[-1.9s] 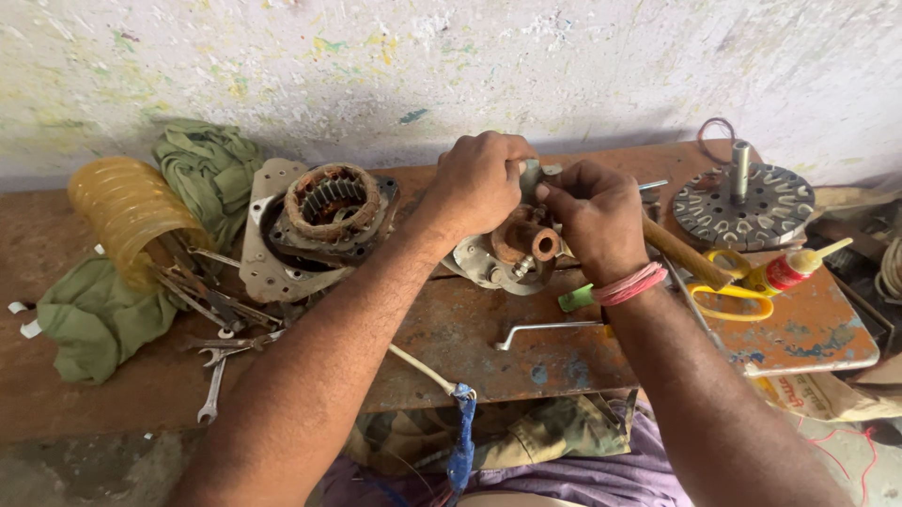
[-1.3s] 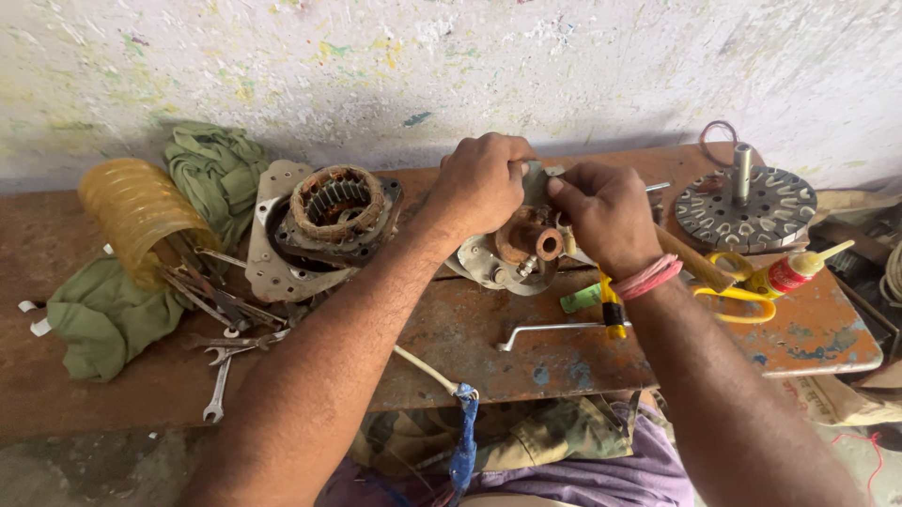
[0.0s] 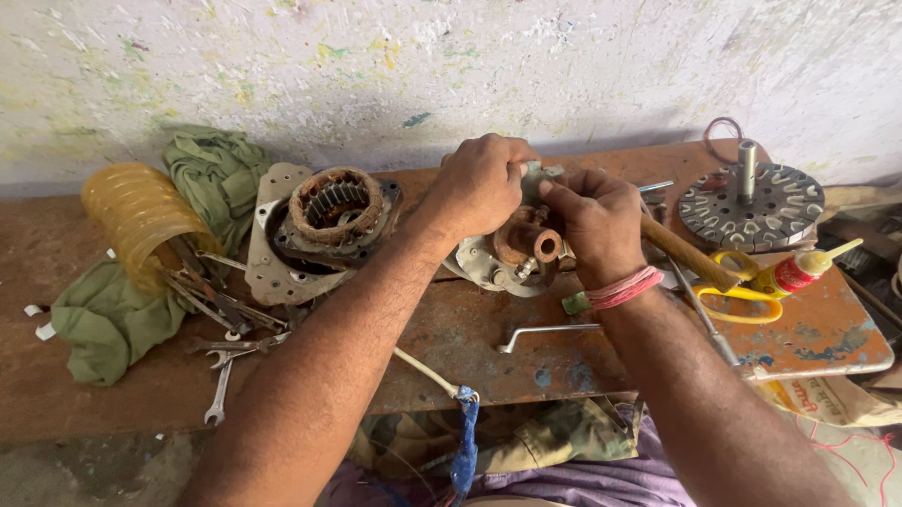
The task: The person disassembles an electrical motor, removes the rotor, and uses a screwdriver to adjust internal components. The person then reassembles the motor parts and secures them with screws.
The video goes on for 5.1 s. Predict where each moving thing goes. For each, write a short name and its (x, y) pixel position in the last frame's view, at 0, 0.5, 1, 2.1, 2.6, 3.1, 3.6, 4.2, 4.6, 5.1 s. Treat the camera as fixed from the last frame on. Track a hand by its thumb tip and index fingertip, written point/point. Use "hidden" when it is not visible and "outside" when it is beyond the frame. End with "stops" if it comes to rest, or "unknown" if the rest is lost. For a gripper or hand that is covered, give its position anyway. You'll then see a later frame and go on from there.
grey metal motor end cover with rusty hub: (519, 237) (518, 236) (516, 236) (520, 235) (520, 237) (518, 238) (522, 239) (515, 240) (505, 241) (500, 232)
yellow-handled screwdriver: (610, 312) (610, 312) (610, 312) (610, 312) (610, 312) (610, 312) (610, 312) (610, 312) (622, 282) (628, 275)
left hand: (516, 166)/(532, 165) (516, 163)/(533, 162) (515, 162)/(530, 163) (517, 164)/(531, 167) (520, 165)/(533, 166) (515, 167)/(532, 165) (519, 166)/(534, 167) (523, 174)/(539, 174) (525, 183)/(538, 173) (551, 240)/(517, 180)
right hand: (546, 183)/(550, 193) (570, 191)/(563, 204) (546, 190)/(561, 199) (547, 182)/(553, 196) (559, 179)/(549, 193) (550, 190)/(554, 197) (557, 182)/(559, 190) (561, 205)/(562, 219) (596, 270)/(615, 245) (633, 255)/(613, 229)

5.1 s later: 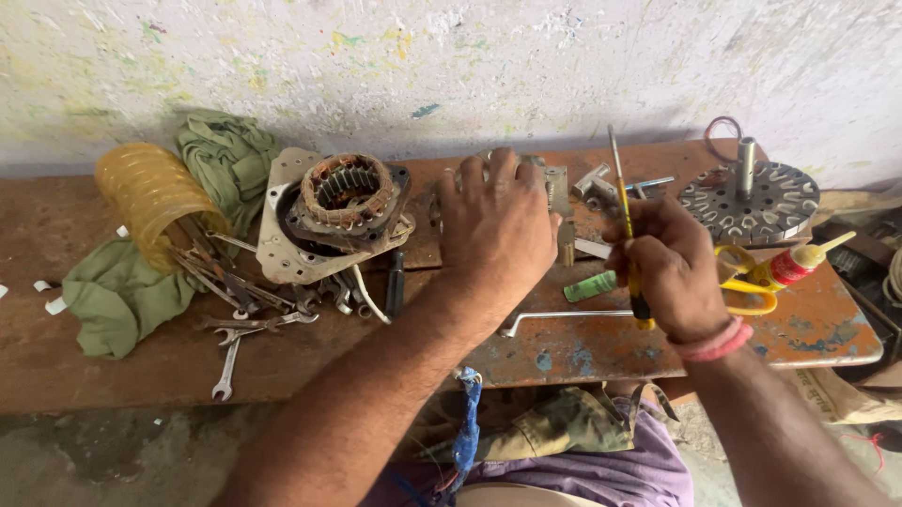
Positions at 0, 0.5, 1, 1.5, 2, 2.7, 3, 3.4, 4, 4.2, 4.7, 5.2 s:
grey metal motor end cover with rusty hub: (507, 214) (498, 210) (495, 206) (493, 207) (496, 210) (496, 208) (495, 208) (497, 208) (493, 209) (494, 208) (491, 204) (480, 208)
yellow-handled screwdriver: (630, 242) (579, 252) (570, 241) (598, 219) (631, 197) (630, 181) (626, 178) (627, 196) (609, 200) (607, 207) (642, 194) (577, 218)
left hand: (556, 223)/(525, 164) (543, 231)/(523, 189) (543, 211)/(522, 207) (546, 206)/(524, 204) (550, 204)/(523, 204) (547, 206)/(527, 205) (546, 206)/(526, 201) (554, 205)/(527, 205) (552, 201)/(524, 202) (549, 200)/(523, 200) (547, 203)/(523, 198) (526, 194)/(493, 185)
right hand: (635, 240)/(616, 214) (546, 255)/(553, 255) (541, 256)/(553, 258) (605, 239)/(589, 231) (640, 212)/(633, 193) (643, 195)/(638, 181) (635, 186)/(634, 173) (647, 223)/(635, 194) (628, 214)/(615, 200) (621, 221)/(614, 205) (636, 202)/(624, 217) (594, 227)/(595, 212)

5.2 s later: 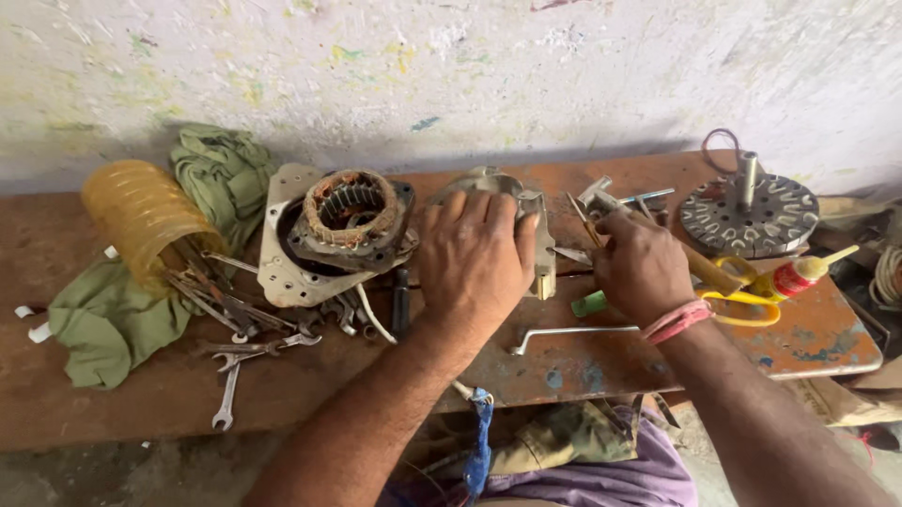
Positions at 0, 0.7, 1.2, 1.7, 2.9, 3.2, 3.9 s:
grey metal motor end cover with rusty hub: (490, 225) (492, 225) (511, 234) (513, 240) (527, 238) (527, 241) (547, 260)
yellow-handled screwdriver: (598, 239) (669, 293) stops
left hand: (537, 212)/(503, 202) (534, 219)/(508, 218) (536, 218)/(515, 214) (535, 216)/(515, 227) (547, 171)/(526, 142) (548, 183)/(547, 187) (555, 220)/(548, 198)
right hand: (600, 241)/(600, 226) (540, 247)/(549, 238) (540, 244)/(552, 238) (538, 247)/(550, 240) (568, 233)/(566, 218) (584, 210)/(580, 218) (576, 230)/(581, 232)

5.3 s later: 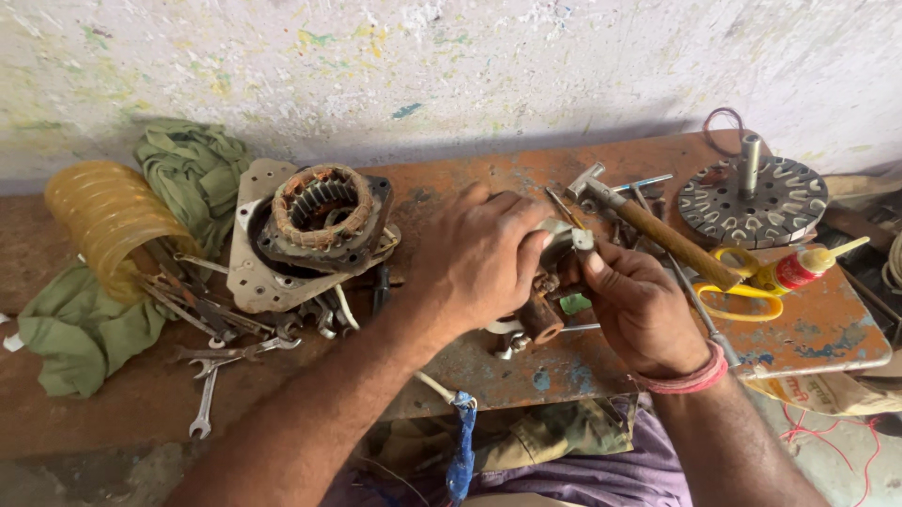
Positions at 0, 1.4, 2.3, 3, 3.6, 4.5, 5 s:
grey metal motor end cover with rusty hub: (540, 273) (541, 274) (518, 202) stops
left hand: (544, 238)/(543, 218) (545, 239)/(541, 216) (514, 174)/(520, 152) stops
right hand: (592, 257)/(564, 266) (580, 263)/(570, 266) (560, 200)/(542, 198) (570, 195)/(547, 201) (548, 192)/(542, 196) (550, 193)/(542, 205) (544, 189)/(544, 193)

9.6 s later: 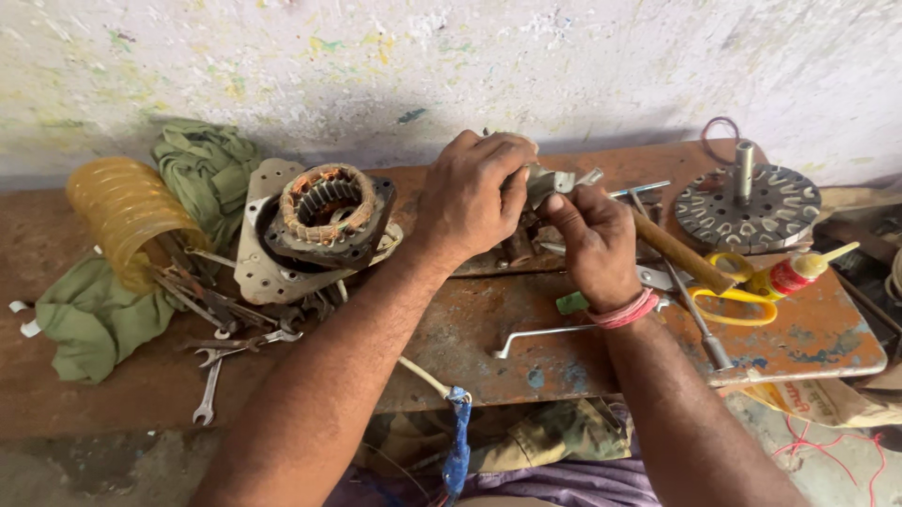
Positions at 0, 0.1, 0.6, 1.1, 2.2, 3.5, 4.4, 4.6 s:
grey metal motor end cover with rusty hub: (521, 199) (525, 200) (525, 199) (526, 199) (525, 205) (500, 191) stops
yellow-handled screwdriver: (628, 293) (628, 293) (628, 293) hidden (626, 280) (639, 225) (616, 236) (616, 239)
left hand: (524, 170)/(531, 154) (527, 169)/(534, 154) (526, 171)/(534, 155) (530, 171)/(538, 152) (523, 183)/(541, 157) (493, 164)/(515, 135) (498, 154)/(522, 124) (501, 151)/(524, 120)
right hand: (554, 199)/(546, 213) (557, 198)/(547, 210) (555, 193)/(562, 205) (556, 200)/(563, 212) (617, 306)/(635, 269) (645, 232)/(631, 212) (624, 246)/(616, 224) (627, 247)/(616, 222)

